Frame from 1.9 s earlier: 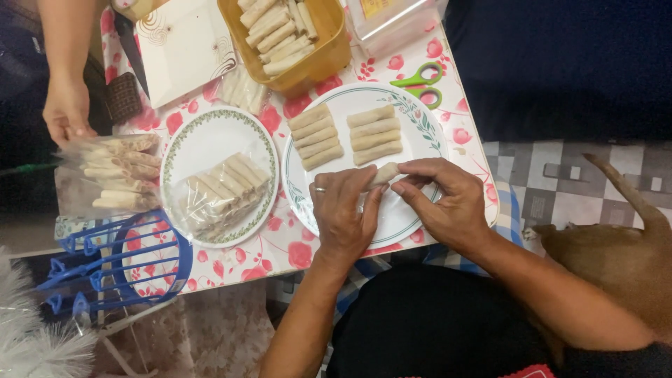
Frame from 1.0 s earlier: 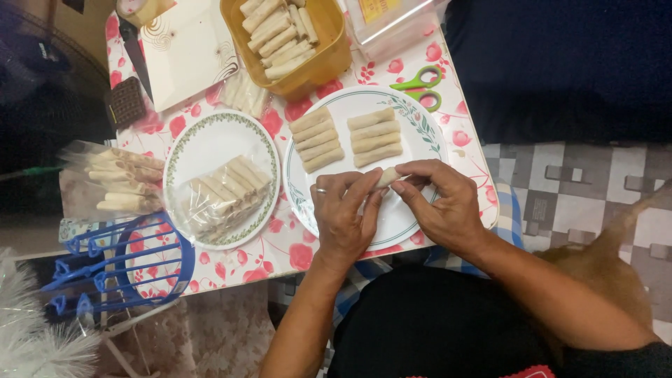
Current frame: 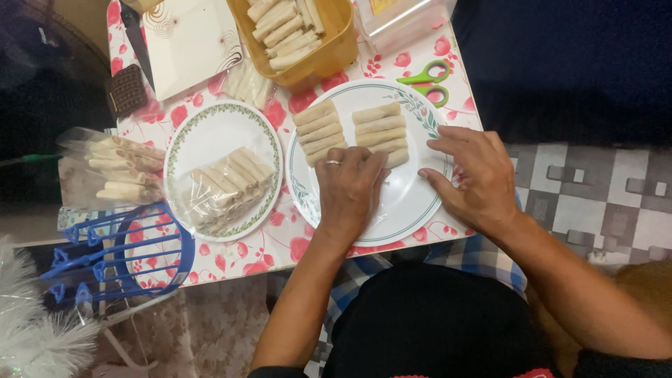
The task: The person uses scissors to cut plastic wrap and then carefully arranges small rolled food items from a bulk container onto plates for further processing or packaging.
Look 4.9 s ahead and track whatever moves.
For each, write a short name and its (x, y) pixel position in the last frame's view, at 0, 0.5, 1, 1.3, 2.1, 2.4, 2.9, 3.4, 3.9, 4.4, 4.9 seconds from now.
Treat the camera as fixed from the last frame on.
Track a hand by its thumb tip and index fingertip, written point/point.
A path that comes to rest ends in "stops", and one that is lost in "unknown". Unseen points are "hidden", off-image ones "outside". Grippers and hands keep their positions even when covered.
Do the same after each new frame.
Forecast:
left hand: (381, 170)/(384, 162) (380, 168)/(372, 161) (365, 175)/(352, 160) (368, 176)/(355, 159) (331, 209)/(314, 201) (330, 213)/(312, 205) (323, 214)/(305, 204) (306, 212)/(291, 204) (301, 208)/(285, 202) (298, 209)/(285, 201) (319, 211)/(301, 195)
right hand: (427, 165)/(429, 140) (425, 166)/(424, 156) (417, 163)/(419, 147) (414, 163)/(416, 144) (413, 159)/(418, 134) (410, 157)/(418, 130) (364, 59)/(365, 24) outside outside outside (314, 32)/(319, 24)

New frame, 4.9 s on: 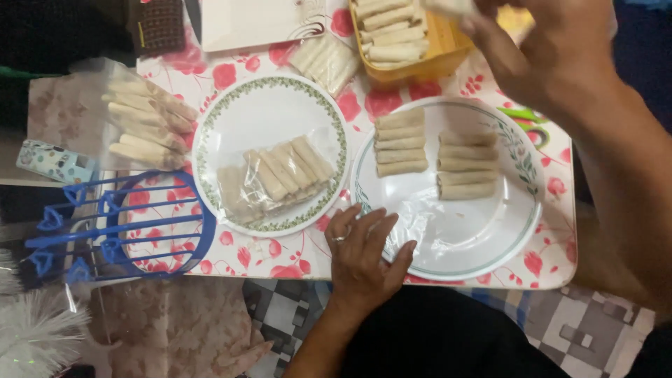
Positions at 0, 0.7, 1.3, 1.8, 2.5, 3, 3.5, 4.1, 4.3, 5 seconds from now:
long tan spring roll: (449, 6) (491, 224) (502, 223) (499, 220) (497, 220) (494, 219) (483, 219) (478, 223) (491, 220) (517, 186)
left hand: (411, 241)/(394, 219) (402, 233)/(405, 212) (399, 248)/(390, 221) (401, 249)/(388, 223) (401, 248)/(387, 224) (403, 248)/(386, 224) (403, 248)/(387, 225) (404, 249)/(390, 231) stops
right hand: (482, 41)/(492, 34) (506, 225)/(503, 217) (518, 222)/(533, 193) (515, 222)/(526, 197) (517, 222)/(536, 191) (507, 226)/(516, 212) (503, 227)/(502, 224) (499, 232)/(492, 220) (509, 234)/(512, 221) (530, 200)/(537, 186)

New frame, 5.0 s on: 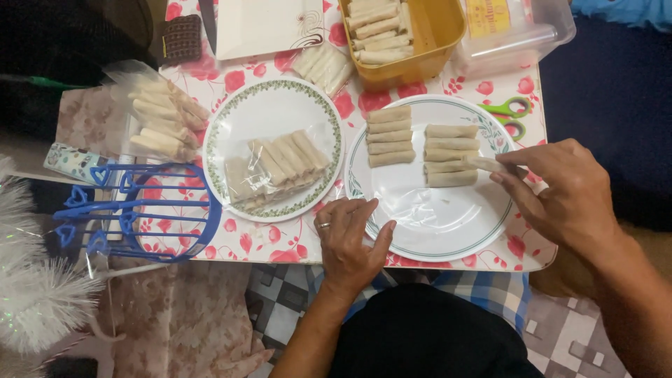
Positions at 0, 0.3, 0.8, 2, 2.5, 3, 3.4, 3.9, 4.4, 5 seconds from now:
long tan spring roll: (490, 165) (497, 138) (453, 105) (441, 114) stops
whitish spring roll: outside outside outside outside outside outside outside outside outside (483, 126)
left hand: (390, 220)/(375, 202) (390, 221)/(374, 203) (391, 220)/(374, 201) (393, 220)/(374, 201) (392, 219)/(375, 200) (388, 211)/(373, 195) (383, 206)/(367, 191) (374, 205)/(360, 191) (372, 213)/(358, 199) (388, 228)/(373, 212)
right hand: (500, 174)/(504, 161) (509, 148)/(511, 133) (467, 107)/(467, 101) (451, 117)/(449, 98) (460, 107)/(455, 88) outside outside outside outside (501, 132)/(512, 111)

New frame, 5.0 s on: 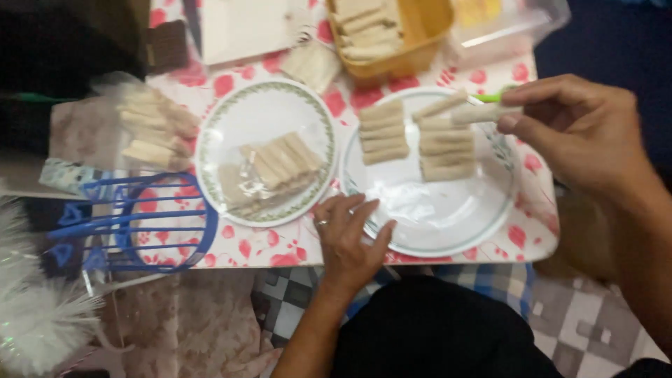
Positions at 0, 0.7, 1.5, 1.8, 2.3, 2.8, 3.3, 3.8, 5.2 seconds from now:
whitish spring roll: (482, 113) (467, 190) (466, 190) (466, 190) (461, 190) (459, 191) (450, 196) (417, 199) (391, 169)
empty clear plastic bag: (408, 205) (411, 210) (403, 216) (403, 212) (399, 224) (393, 234) (387, 247) (374, 248) (366, 241)
left hand: (392, 221)/(376, 205) (424, 247)/(407, 222) (406, 242)/(400, 239) (408, 241)/(402, 233) (401, 246)/(398, 246) (396, 261)/(393, 261) (386, 280)/(384, 280) (374, 291)/(372, 292) (377, 282)/(374, 283)
right hand: (500, 118)/(510, 95) (486, 202)/(480, 180) (495, 196)/(501, 161) (495, 195)/(499, 162) (485, 194)/(487, 166) (477, 197)/(475, 182) (459, 207)/(472, 199) (427, 202)/(428, 191) (396, 172)/(413, 160)

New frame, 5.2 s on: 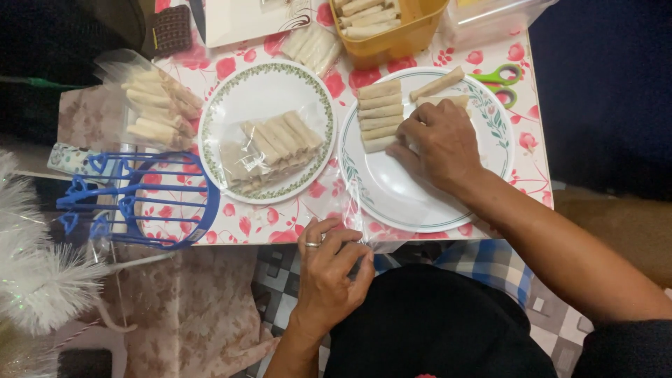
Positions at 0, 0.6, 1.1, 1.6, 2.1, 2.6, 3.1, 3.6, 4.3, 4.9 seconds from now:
empty clear plastic bag: (360, 217) (363, 217) (365, 218) (366, 216) (368, 215) (381, 215) (386, 218) (397, 222) (397, 222) (399, 228)
left hand: (369, 253)/(366, 254) (372, 253)/(368, 255) (372, 250)/(370, 249) (373, 246)/(371, 245) (375, 244)/(372, 244) (386, 243)/(383, 242) (389, 247)/(386, 243) (398, 248)/(387, 239) (405, 244)/(409, 238) (396, 240)/(394, 238)
right hand: (390, 148)/(407, 135) (404, 161)/(424, 132) (434, 178)/(453, 156) (439, 182)/(456, 159) (439, 191)/(454, 172) (419, 218)/(427, 184) (427, 214)/(418, 186) (426, 209)/(429, 208) (415, 239)/(419, 235) (430, 233)/(440, 215)

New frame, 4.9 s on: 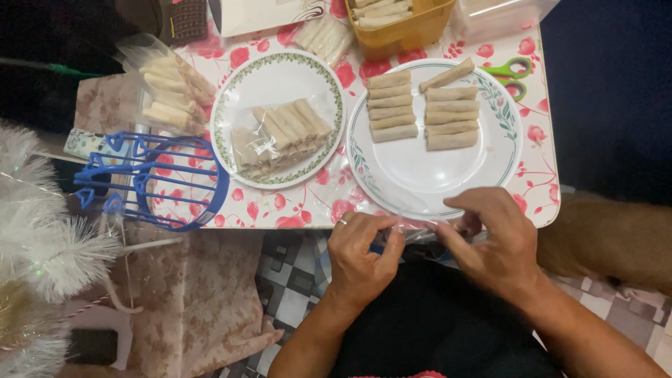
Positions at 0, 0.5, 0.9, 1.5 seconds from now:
left hand: (401, 223)/(399, 221) (415, 227)/(412, 228) (425, 242)/(416, 239) (406, 245)/(393, 197)
right hand: (435, 219)/(445, 200) (414, 254)/(406, 229) (418, 258)/(413, 190) (417, 247)/(399, 243)

